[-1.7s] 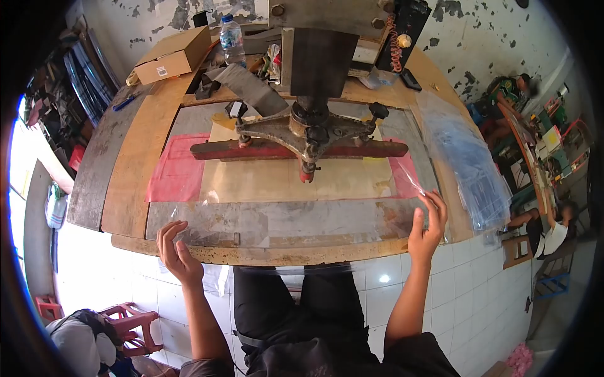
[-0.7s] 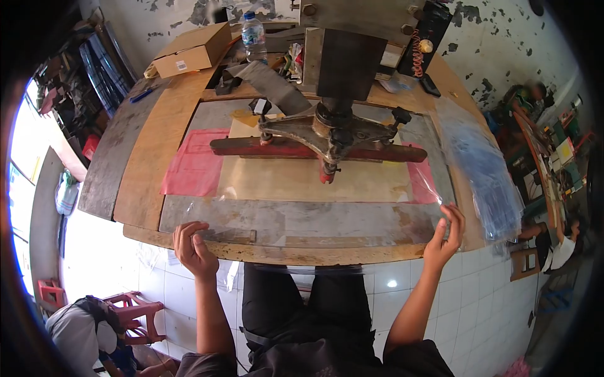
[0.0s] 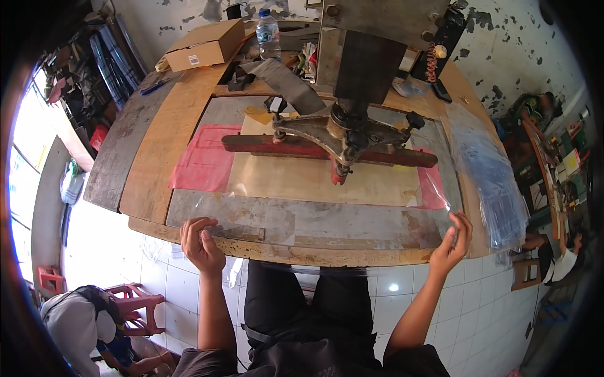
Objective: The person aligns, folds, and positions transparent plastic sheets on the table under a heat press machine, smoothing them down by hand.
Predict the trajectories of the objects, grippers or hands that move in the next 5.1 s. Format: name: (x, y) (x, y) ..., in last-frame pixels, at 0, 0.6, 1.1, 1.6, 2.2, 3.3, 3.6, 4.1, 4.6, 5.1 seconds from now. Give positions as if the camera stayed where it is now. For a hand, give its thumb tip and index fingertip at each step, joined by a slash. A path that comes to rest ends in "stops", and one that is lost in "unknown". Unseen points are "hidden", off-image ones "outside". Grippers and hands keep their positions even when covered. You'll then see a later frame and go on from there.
left hand: (206, 228)/(212, 222) (204, 228)/(211, 223) (207, 228)/(211, 223) (206, 230)/(211, 224) (212, 228)/(212, 223) (278, 190)/(269, 162) (284, 186)/(273, 155) (283, 189)/(276, 160) (278, 183)/(272, 176) (262, 180)/(267, 176)
right hand: (454, 226)/(451, 215) (453, 226)/(451, 215) (452, 225)/(450, 215) (449, 225)/(449, 215) (404, 205)/(413, 187) (412, 229)/(416, 228) (412, 228)/(416, 227) stops

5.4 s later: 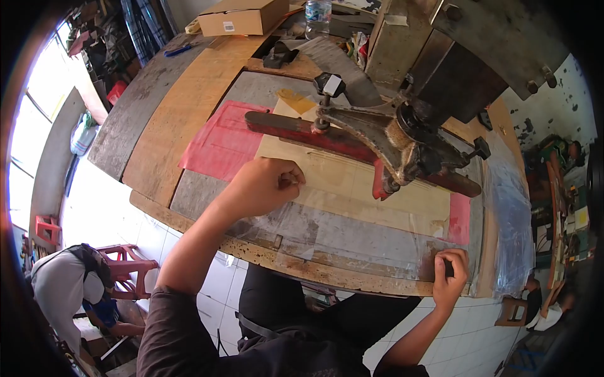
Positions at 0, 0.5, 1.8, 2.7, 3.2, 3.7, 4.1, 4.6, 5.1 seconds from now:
left hand: (294, 188)/(296, 182) (294, 183)/(294, 182) (296, 171)/(303, 151) (297, 178)/(306, 157) (297, 176)/(303, 150) (295, 176)/(303, 151) (299, 179)/(309, 154) (300, 176)/(311, 153) (297, 177)/(305, 151)

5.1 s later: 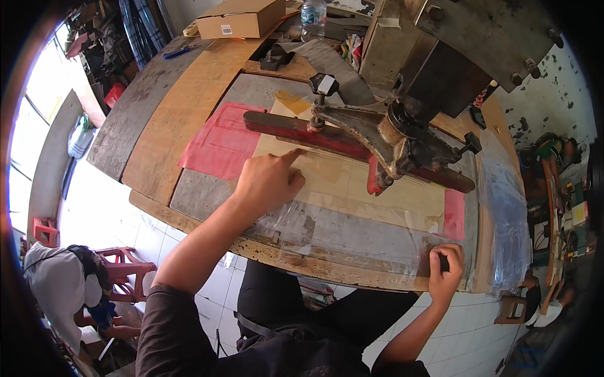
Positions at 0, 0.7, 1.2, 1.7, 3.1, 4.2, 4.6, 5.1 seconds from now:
transparent plastic sheet: (341, 225) (340, 225) (340, 225) (340, 225) (345, 231) (338, 301) (335, 307) (331, 302)
left hand: (294, 175)/(301, 150) (293, 173)/(295, 148) (295, 171)/(300, 150) (296, 169)/(304, 152) (306, 194)/(299, 184) (203, 197)/(194, 187) (206, 204)/(194, 193) (205, 208)/(195, 195)

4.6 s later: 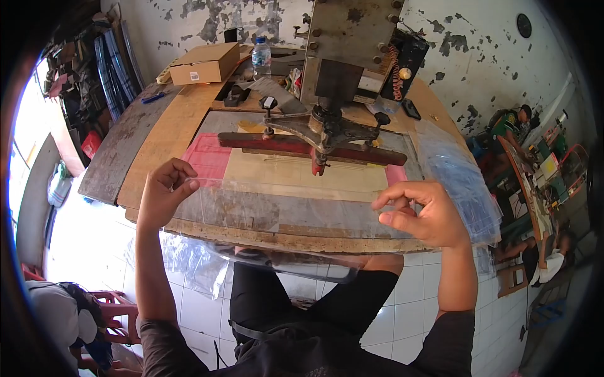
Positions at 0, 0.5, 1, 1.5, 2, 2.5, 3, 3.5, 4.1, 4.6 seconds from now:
transparent plastic sheet: (294, 231) (292, 229) (292, 226) (296, 220) (297, 219) (300, 215) (306, 211) (309, 203) (313, 200) (314, 200)
left hand: (199, 182)/(191, 177) (199, 185)/(191, 180) (203, 187)/(195, 182) (210, 187)/(203, 189) (212, 183)/(204, 187) (226, 177)/(221, 177) (253, 177)/(251, 172) (254, 190)/(255, 173) (261, 196)/(262, 165) (263, 198)/(263, 165)
right hand: (381, 219)/(377, 206) (379, 218)/(366, 205) (380, 216)/(363, 198) (372, 207)/(363, 186) (364, 198)/(360, 196) (362, 189)/(362, 189) (362, 190)/(368, 181) (368, 197)/(364, 185) (362, 200)/(366, 176) (361, 205)/(362, 180)

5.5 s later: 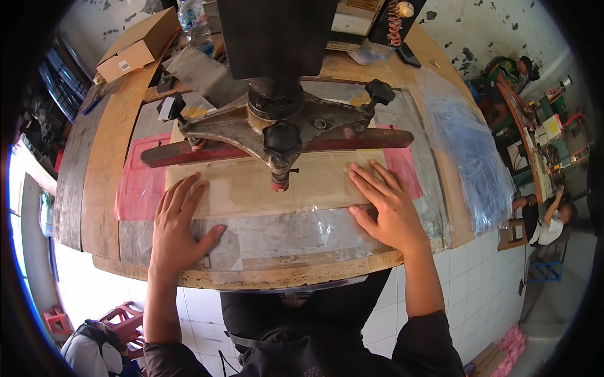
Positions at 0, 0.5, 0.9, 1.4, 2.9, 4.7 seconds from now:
transparent plastic sheet: (285, 221) (283, 221) (266, 228) (265, 228) (274, 230) (272, 237)
left hand: (217, 229)/(204, 184) (217, 229)/(203, 183) (216, 228)/(200, 185) (216, 229)/(202, 186) (196, 244)/(187, 220) (173, 246)/(171, 244)
right hand: (353, 209)/(354, 174) (354, 209)/(355, 175) (354, 210)/(353, 175) (355, 209)/(354, 174) (368, 218)/(373, 195) (393, 231)/(393, 228)

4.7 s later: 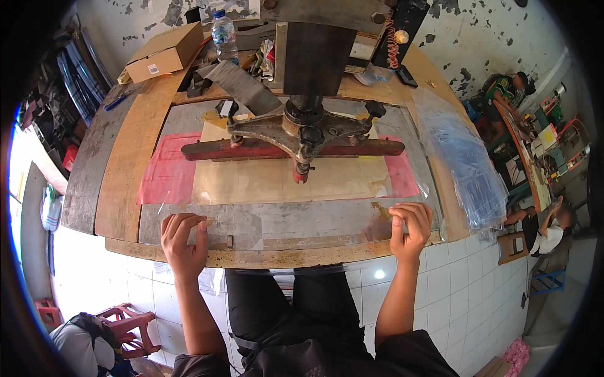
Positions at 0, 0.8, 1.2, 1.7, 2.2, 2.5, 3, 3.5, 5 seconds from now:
transparent plastic sheet: (294, 215) (282, 219) (283, 217) (285, 220) (307, 254) (305, 283) (295, 307) (299, 327) (307, 327)
left hand: (201, 223)/(200, 221) (211, 227)/(202, 214) (212, 230)/(203, 214) (218, 227)/(206, 208) (260, 249)/(244, 210) (326, 286)/(320, 242) (319, 324)/(339, 292) (314, 338)/(332, 313) (331, 320)/(332, 296)
right hand: (393, 213)/(393, 213) (376, 210)/(376, 192) (370, 199)/(362, 183) (383, 203)/(376, 192) (374, 274)/(368, 279) (365, 310)/(354, 312) (363, 345)/(354, 338) (368, 311)/(362, 282) (388, 316)/(402, 287)

